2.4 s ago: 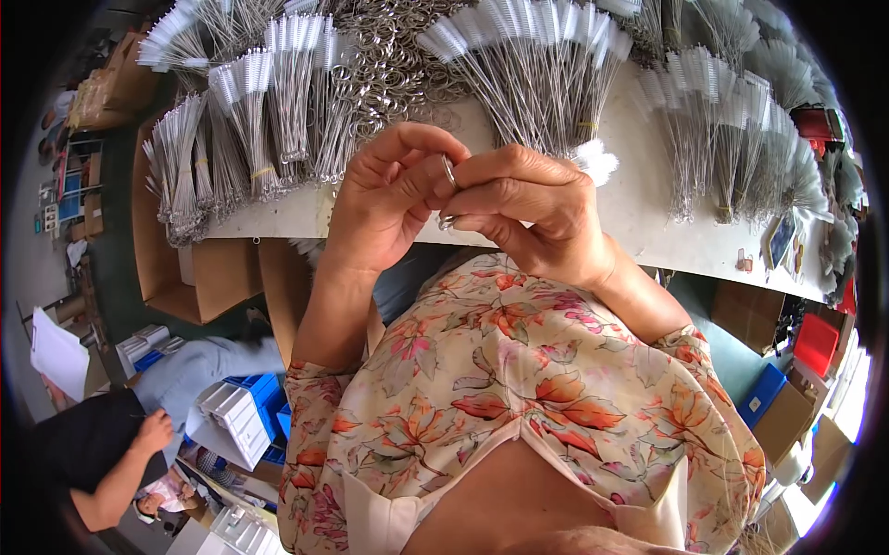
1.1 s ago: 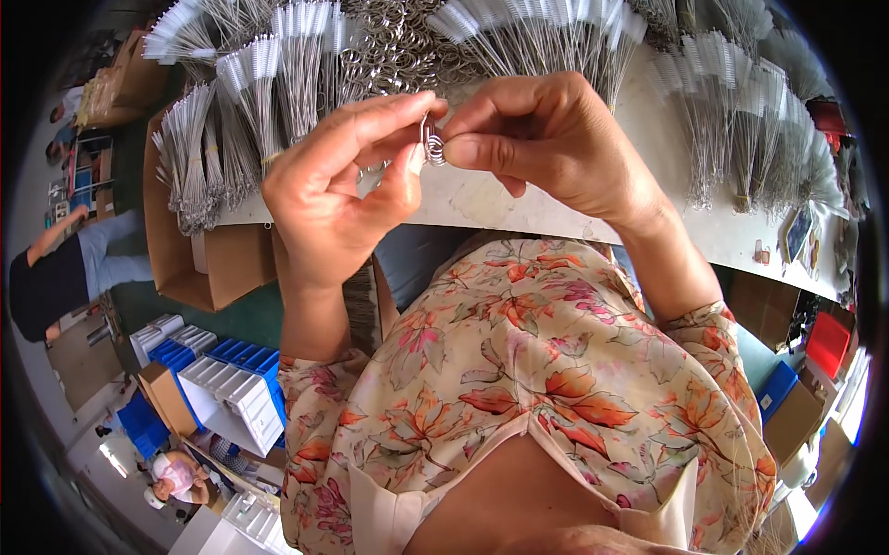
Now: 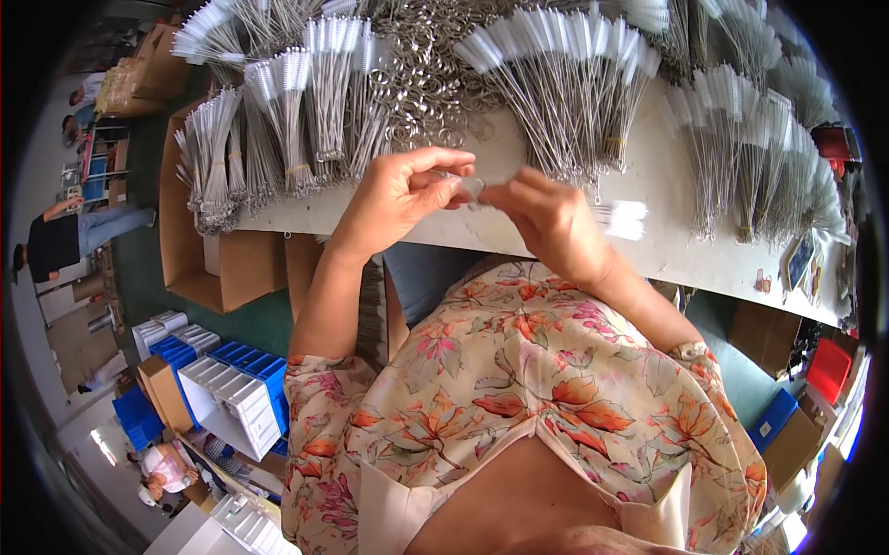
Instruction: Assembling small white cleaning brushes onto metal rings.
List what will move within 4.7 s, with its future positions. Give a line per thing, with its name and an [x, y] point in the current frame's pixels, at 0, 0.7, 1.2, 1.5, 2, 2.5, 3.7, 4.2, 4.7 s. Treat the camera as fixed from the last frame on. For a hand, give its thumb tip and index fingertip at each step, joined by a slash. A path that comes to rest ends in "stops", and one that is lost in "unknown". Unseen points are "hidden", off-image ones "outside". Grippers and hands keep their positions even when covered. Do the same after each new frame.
metal ring: [469, 190] [494, 221] [494, 221] [494, 221] [494, 221] [494, 221] hidden hidden hidden
bunch of small white wire brushes: hidden hidden hidden hidden hidden hidden [622, 179] [611, 198] [639, 276]
left hand: [447, 170]/[458, 150] [360, 69]/[355, 74] [265, 131]/[257, 141] [237, 146]/[238, 151] [188, 110]/[189, 102] [301, 95]/[314, 89] [630, 120]/[626, 107] [655, 177]/outside [603, 247]/[595, 221]
right hand: [511, 212]/[490, 196] [531, 74]/[541, 66] [685, 39]/[665, 31] [745, 123]/[740, 113] [769, 117]/[767, 112] [743, 101]/[745, 99] [665, 84]/[628, 77] [601, 123]/[599, 131] [609, 217]/[603, 221]

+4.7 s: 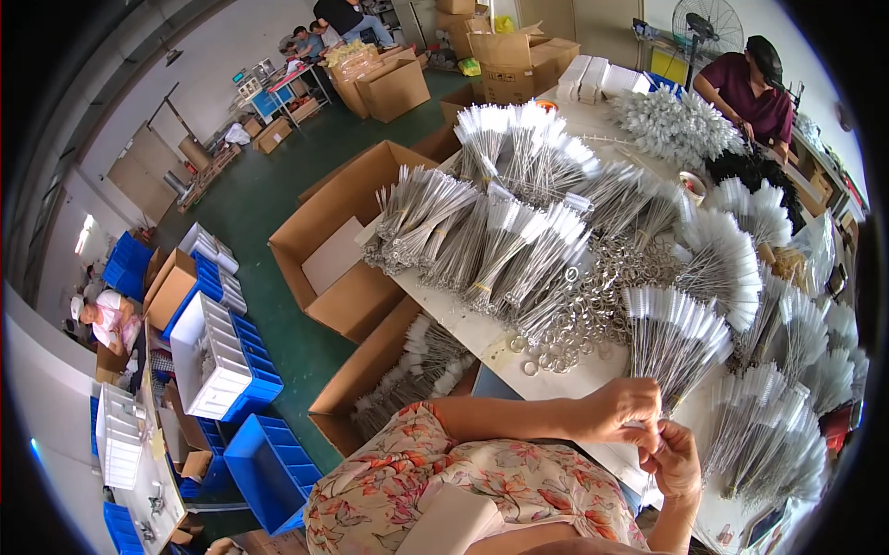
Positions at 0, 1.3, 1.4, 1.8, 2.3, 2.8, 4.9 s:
metal ring: hidden [626, 400] [630, 399] [668, 353] [672, 338] [674, 325] hidden
bunch of white wire brushes: hidden hidden hidden [645, 377] [636, 376] [631, 362] hidden
bunch of small white wire brushes: [653, 479] [619, 413] [620, 412] [660, 348] [645, 337] [653, 322] hidden
left hand: [646, 448]/[650, 431] [618, 391]/[631, 387] [620, 392]/[635, 388] [635, 347]/[659, 325] [635, 321]/[664, 299] [648, 297]/[656, 301] [361, 324]/[365, 322]
right hand: [655, 436]/[648, 438] [622, 418]/[620, 414] [625, 418]/[622, 414] [670, 355]/[651, 356] [655, 345]/[649, 343] [662, 334]/[653, 329] [531, 401]/[523, 386]

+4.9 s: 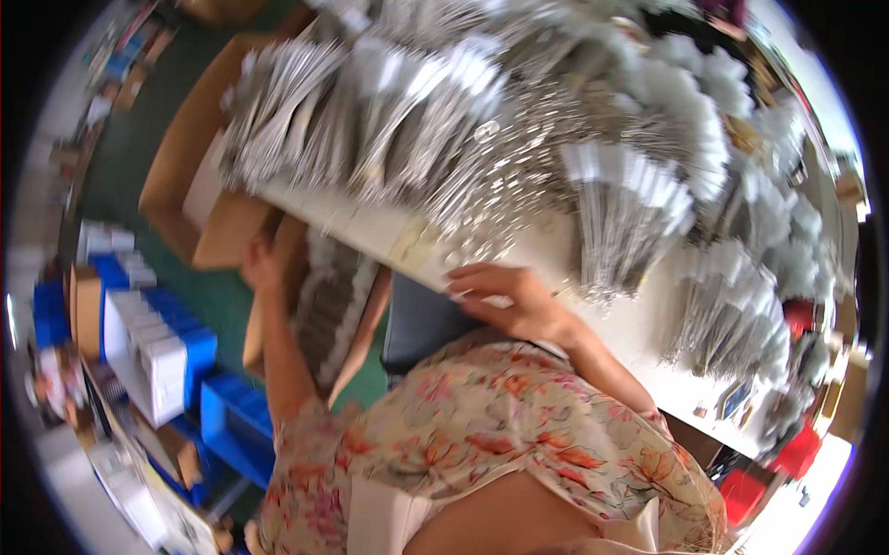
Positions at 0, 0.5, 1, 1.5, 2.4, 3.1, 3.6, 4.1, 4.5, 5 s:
bunch of white cleaning brushes: hidden hidden hidden hidden hidden hidden hidden [735, 192] [624, 322] [677, 360]
left hand: [257, 243]/[260, 239] outside [474, 16]/[467, 15] [546, 2]/[525, 3] [547, 54]/[551, 60] [456, 145]/[472, 155] [488, 175]/[503, 187] [709, 229]/[727, 214] [648, 298]/[666, 291] [584, 339]/[594, 324]
right hand: [470, 307]/[457, 289] [557, 249]/[547, 227] [644, 86]/[647, 88] [731, 43]/[721, 41] [724, 171]/[729, 168] [801, 181]/[792, 182] [774, 211]/[776, 214] [724, 207]/[702, 195] [689, 248]/[675, 240] [622, 339]/[622, 338]

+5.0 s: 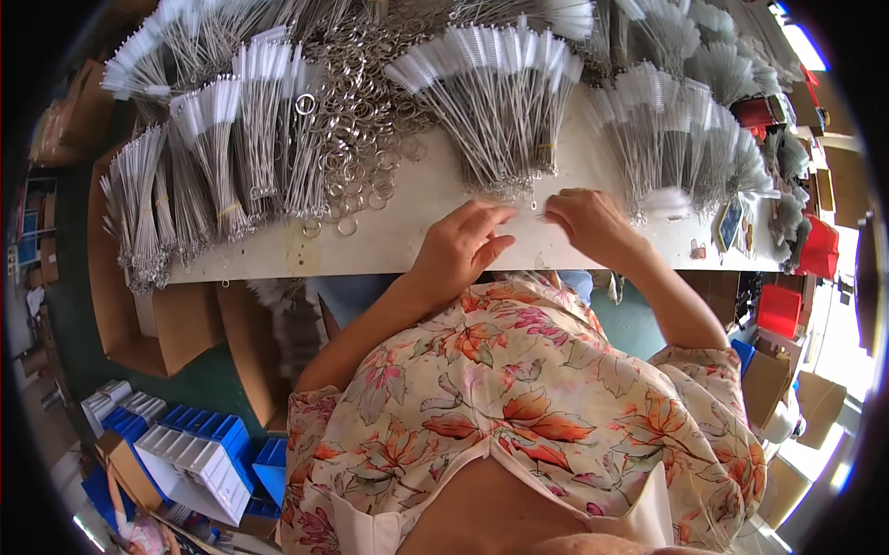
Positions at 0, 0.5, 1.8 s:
bunch of white cleaning brushes: [632, 207] [641, 207] [426, 145]
left hand: [510, 239]/[510, 220] [407, 158]/[408, 143] [390, 186]/[379, 138]
right hand: [560, 216]/[559, 214] [558, 212]/[566, 214] [442, 163]/[429, 164]

